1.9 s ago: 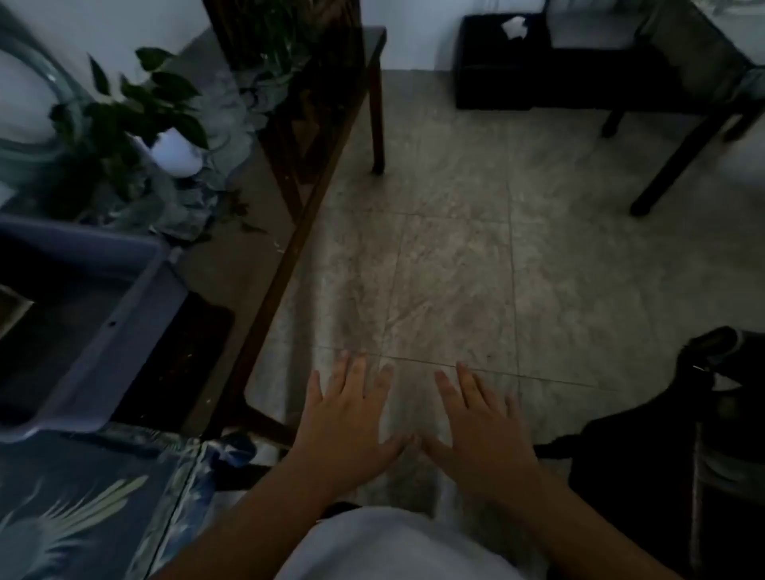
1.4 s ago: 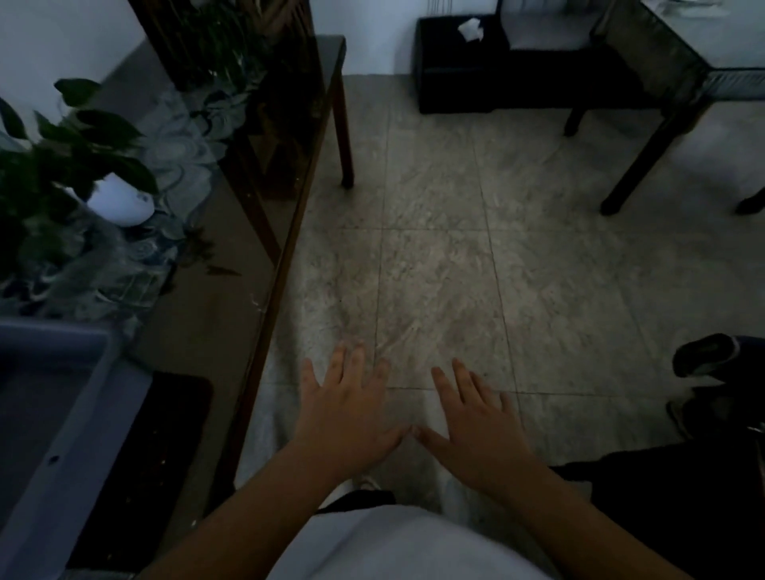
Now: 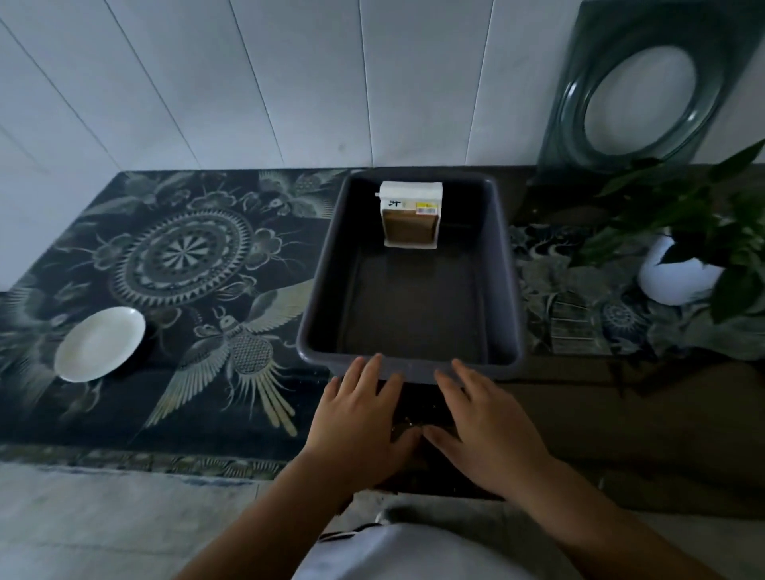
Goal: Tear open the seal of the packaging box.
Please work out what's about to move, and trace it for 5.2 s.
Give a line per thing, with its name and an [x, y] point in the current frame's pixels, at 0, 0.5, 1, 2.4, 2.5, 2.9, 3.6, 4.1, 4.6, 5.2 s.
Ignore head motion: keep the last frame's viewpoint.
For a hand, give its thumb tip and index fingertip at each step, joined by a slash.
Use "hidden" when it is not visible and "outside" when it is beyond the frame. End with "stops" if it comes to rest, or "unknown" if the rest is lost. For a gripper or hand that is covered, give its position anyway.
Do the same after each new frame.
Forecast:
white paper bread bag: [411, 214] [411, 214] [411, 214] [413, 227] [413, 229] [412, 282] [410, 345] stops
left hand: [419, 426]/[400, 367] [395, 379]/[390, 329] [397, 324]/[390, 284] [395, 194]/[403, 186] [395, 197]/[401, 190] [389, 237]/[398, 225] [376, 359]/[388, 325] [367, 316]/[373, 311] [363, 308]/[373, 309] [366, 321]/[372, 310]
right hand: [419, 424]/[436, 364] [399, 379]/[423, 333] [398, 321]/[418, 285] [425, 196]/[419, 180] [425, 197]/[419, 185] [423, 240]/[418, 223] [421, 352]/[423, 332] [423, 322]/[427, 321] [425, 311]/[427, 318] [409, 334]/[412, 312]

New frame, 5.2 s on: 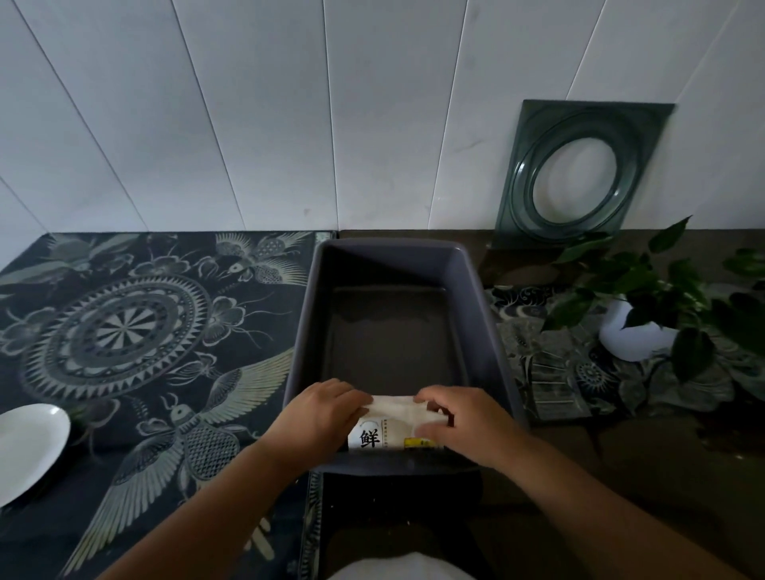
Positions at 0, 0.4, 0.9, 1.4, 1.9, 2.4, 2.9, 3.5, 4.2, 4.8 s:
white paper bread bag: [396, 426] [399, 419] [399, 417] [397, 425] [398, 420] [403, 404] [402, 421] [394, 404] [396, 405] [396, 397]
left hand: [362, 414]/[368, 401] [369, 382]/[373, 389] [377, 388]/[385, 366] [369, 397]/[375, 397] [367, 401]/[387, 380] [380, 439]/[396, 426] [376, 423]/[381, 398] [340, 435]/[334, 419] [335, 452]/[347, 422] [336, 431]/[352, 410]
right hand: [414, 429]/[411, 400] [421, 386]/[425, 396] [414, 389]/[419, 387] [427, 398]/[427, 408] [418, 385]/[420, 403] [426, 357]/[424, 373] [411, 399]/[391, 393] [453, 432]/[459, 400] [472, 445]/[454, 416] [468, 417]/[446, 401]

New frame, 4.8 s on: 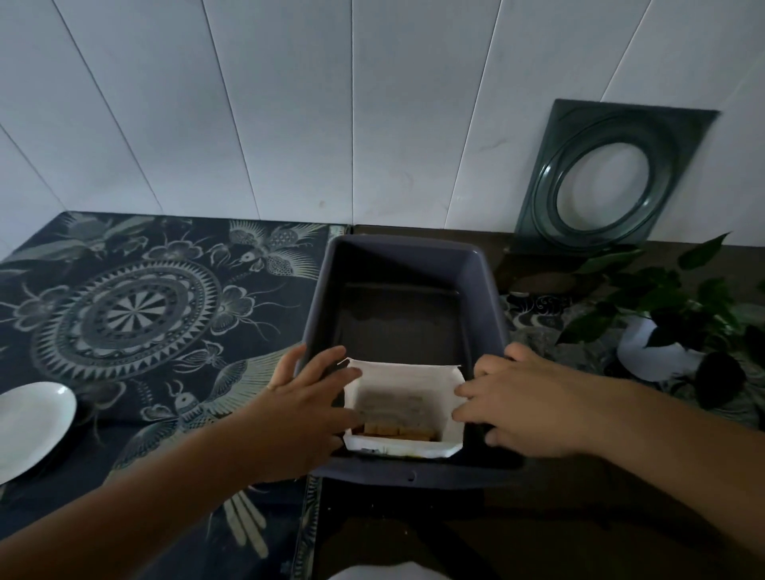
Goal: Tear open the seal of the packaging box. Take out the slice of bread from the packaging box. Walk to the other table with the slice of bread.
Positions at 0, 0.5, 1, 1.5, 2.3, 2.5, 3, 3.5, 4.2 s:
white paper bread bag: [403, 410] [403, 415] [407, 410] [410, 406] [418, 428] stops
stack of brown bread slices: [398, 432] hidden hidden hidden [435, 377] [454, 335] [435, 334] [407, 439] [396, 488]
left hand: [338, 440]/[355, 418] [340, 459]/[361, 449] [340, 461]/[362, 448] [361, 451]/[380, 428] [395, 411]/[378, 324] [422, 371]/[388, 277] [422, 318]/[421, 296] [398, 410]/[382, 375] [365, 471]/[361, 440]
right hand: [477, 437]/[455, 417] [387, 428]/[391, 434] [378, 430]/[380, 422] [382, 423]/[387, 420] [431, 368]/[435, 358] [445, 334]/[453, 307] [433, 276]/[437, 201] [415, 408]/[419, 378] [424, 419]/[410, 389]

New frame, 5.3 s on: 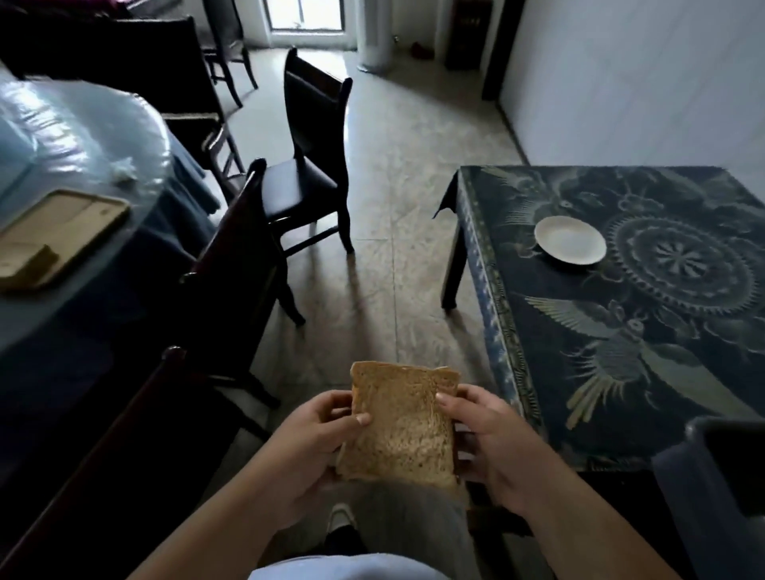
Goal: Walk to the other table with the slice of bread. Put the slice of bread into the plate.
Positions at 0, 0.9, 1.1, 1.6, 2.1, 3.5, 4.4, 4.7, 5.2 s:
stack of brown bread slices: [403, 422] [336, 264] [349, 223] [367, 166] [405, 128] [551, 209] [589, 231] stops
left hand: [370, 422]/[374, 406] [315, 257]/[314, 251] [331, 217]/[329, 213] [352, 161]/[350, 161] [394, 117]/[396, 126] [550, 194]/[554, 201] [583, 218]/[588, 228] [584, 220]/[589, 224] [574, 217]/[583, 222]
right hand: [433, 397]/[427, 398] [356, 250]/[358, 252] [365, 213]/[366, 215] [382, 156]/[382, 158] [422, 120]/[426, 126] [560, 216]/[570, 220] [597, 234]/[605, 246] [591, 234]/[602, 247] [583, 234]/[593, 244]

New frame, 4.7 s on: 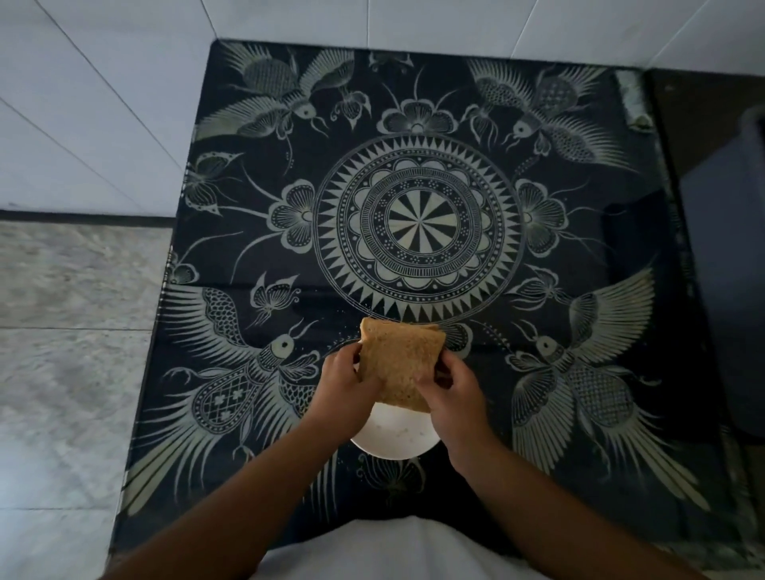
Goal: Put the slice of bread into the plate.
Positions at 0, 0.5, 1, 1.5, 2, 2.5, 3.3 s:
stack of brown bread slices: [400, 364] [401, 377] [399, 377] [397, 396] [397, 397] [398, 407] [400, 419]
left hand: [382, 371]/[364, 342] [391, 404]/[375, 366] [384, 405]/[368, 360] [395, 451]/[378, 407] [391, 456]/[377, 408] [391, 466]/[381, 429] [393, 491]/[378, 436]
right hand: [415, 369]/[427, 346] [419, 388]/[426, 364] [412, 396]/[430, 362] [405, 439]/[420, 395] [408, 438]/[424, 393] [400, 454]/[422, 411] [409, 465]/[422, 423]

